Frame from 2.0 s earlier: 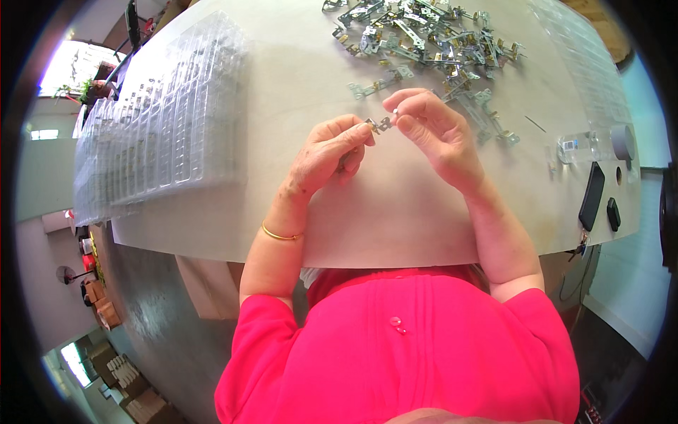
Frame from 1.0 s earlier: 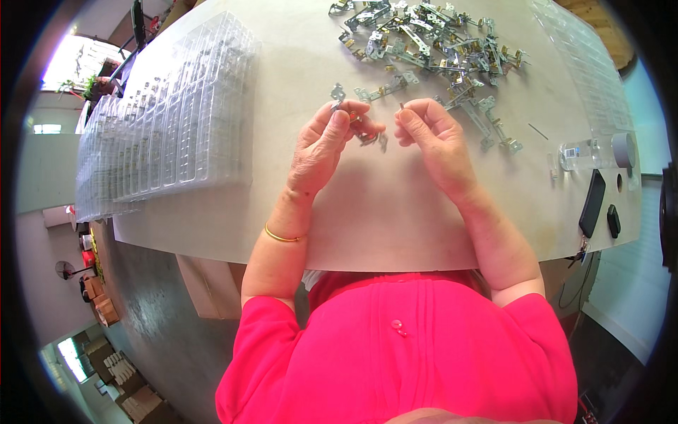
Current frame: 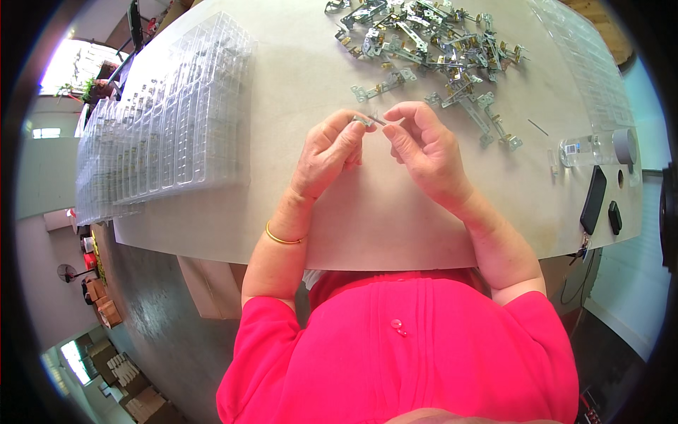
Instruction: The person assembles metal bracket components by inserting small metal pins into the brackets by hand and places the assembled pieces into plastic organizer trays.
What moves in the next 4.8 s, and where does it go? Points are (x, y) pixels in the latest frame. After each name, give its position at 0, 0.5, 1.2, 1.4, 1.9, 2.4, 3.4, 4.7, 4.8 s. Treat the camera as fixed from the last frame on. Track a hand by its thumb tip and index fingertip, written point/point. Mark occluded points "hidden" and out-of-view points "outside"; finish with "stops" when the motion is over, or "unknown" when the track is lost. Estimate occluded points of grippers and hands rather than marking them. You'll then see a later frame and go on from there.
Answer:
silver metal bracket: (358, 126) (368, 135) (358, 125) (358, 127) (370, 135) (368, 148) (384, 132) (368, 125) (371, 125)
thin metal pin: (378, 121) (378, 123) (379, 117) (379, 118) (371, 121) (376, 126) (398, 103) (377, 123) (372, 133)
left hand: (357, 121)/(373, 128) (377, 139)/(374, 138) (347, 117)/(371, 128) (349, 119)/(372, 130) (372, 140)/(378, 138) (382, 152)/(379, 143) (373, 145)/(390, 132) (379, 146)/(373, 104) (379, 144)/(373, 103)
right hand: (388, 129)/(388, 122) (387, 133)/(387, 127) (387, 128)/(388, 127) (389, 128)/(389, 128) (392, 125)/(384, 123) (387, 134)/(380, 129) (403, 111)/(400, 110) (391, 133)/(392, 130) (387, 138)/(387, 135)

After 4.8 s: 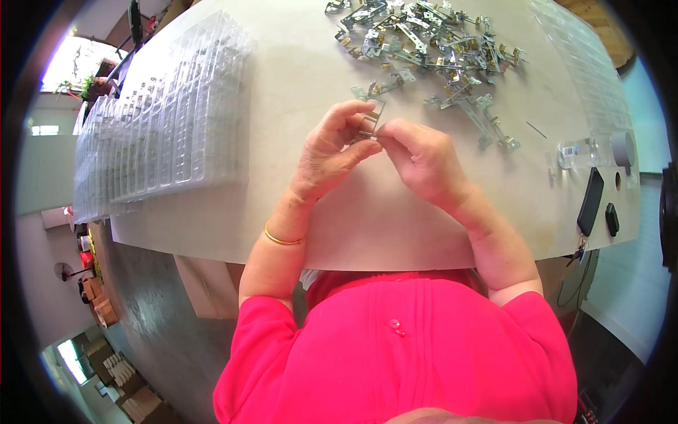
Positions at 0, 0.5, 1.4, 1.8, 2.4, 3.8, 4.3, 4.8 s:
silver metal bracket: (369, 126) (322, 102) (324, 103) (332, 106) (333, 102) (153, 83) (160, 79) hidden
thin metal pin: (370, 134) (371, 129) (375, 129) (386, 127) (386, 129) (382, 132) (382, 133) (379, 138)
left hand: (377, 145)/(371, 104) (326, 111)/(322, 96) (329, 113)/(319, 101) (336, 114)/(326, 106) (334, 111)/(325, 107) (154, 86)/(153, 91) (160, 82)/(158, 85) (159, 82)/(155, 88)
right hand: (384, 139)/(385, 136) (385, 136)/(388, 134) (388, 135)/(387, 134) (397, 133)/(395, 133) (396, 134)/(395, 133) (391, 138)/(391, 137) stops

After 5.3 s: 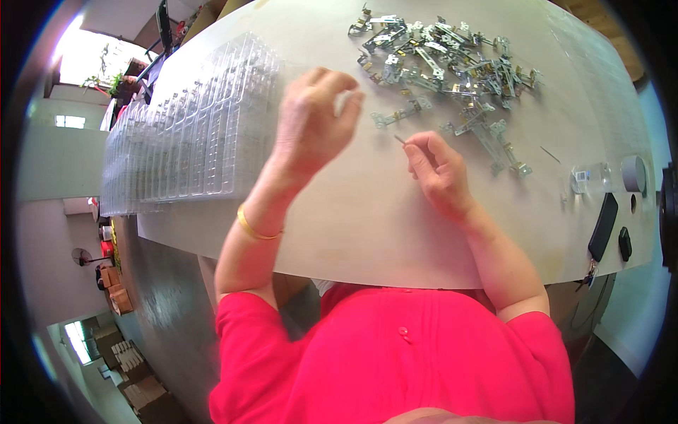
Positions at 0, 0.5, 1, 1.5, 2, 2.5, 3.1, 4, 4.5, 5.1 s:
silver metal bracket: (400, 114) (404, 111) (400, 128) (393, 123) (391, 126) (395, 133) (403, 144) (386, 126) (386, 127) (396, 136)
thin metal pin: (400, 140) (419, 123) (419, 123) (415, 127) stops
left hand: (356, 95)/(352, 90) (391, 120)/(386, 114) (395, 139)/(391, 130) (395, 146)/(394, 123) (390, 145)/(393, 119) (387, 145)/(401, 122) (389, 147)/(407, 129) (388, 140)/(388, 119) (387, 142)/(389, 120) (387, 148)/(399, 128)
right hand: (408, 150)/(408, 150) (423, 133)/(420, 135) (424, 134)/(419, 133) (421, 137)/(418, 137) (418, 138)/(417, 140) (417, 140)/(419, 130) (418, 138)/(419, 137) (418, 140)/(416, 141) (417, 141)/(416, 142) (424, 137)/(415, 138)

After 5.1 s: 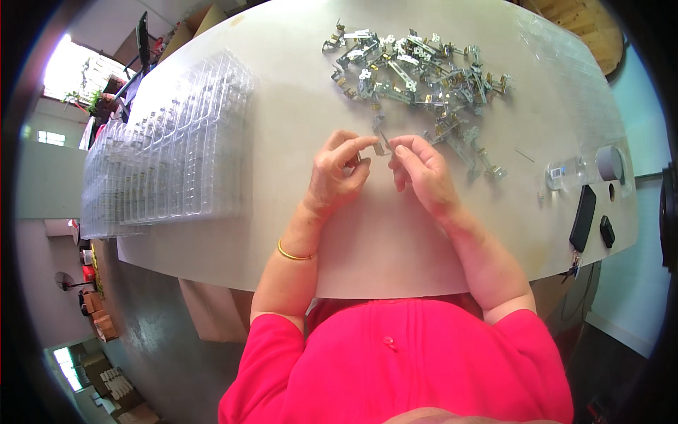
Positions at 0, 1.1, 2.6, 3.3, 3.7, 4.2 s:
silver metal bracket: (371, 147) (372, 153) (358, 144) (362, 145) (371, 149) (371, 162)
left hand: (362, 160)/(374, 140) (374, 169)/(375, 143) (352, 139)/(361, 148) (360, 143)/(363, 151) (365, 148)/(362, 155) (377, 161)/(370, 163)
right hand: (399, 147)/(390, 148) (402, 149)/(401, 149) (390, 154)/(389, 158) (387, 158)/(389, 162) (388, 156)/(390, 151) (389, 156)/(390, 152)

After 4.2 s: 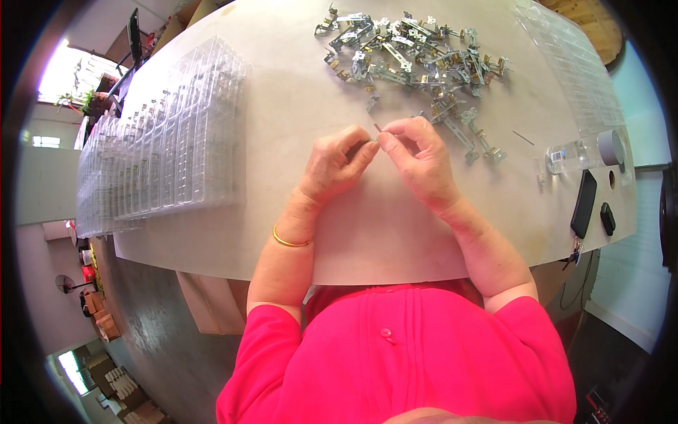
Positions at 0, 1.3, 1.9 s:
silver metal bracket: (367, 144) (358, 128) (378, 147)
left hand: (374, 144)/(366, 145) (349, 126)/(354, 137) (373, 147)/(366, 153)

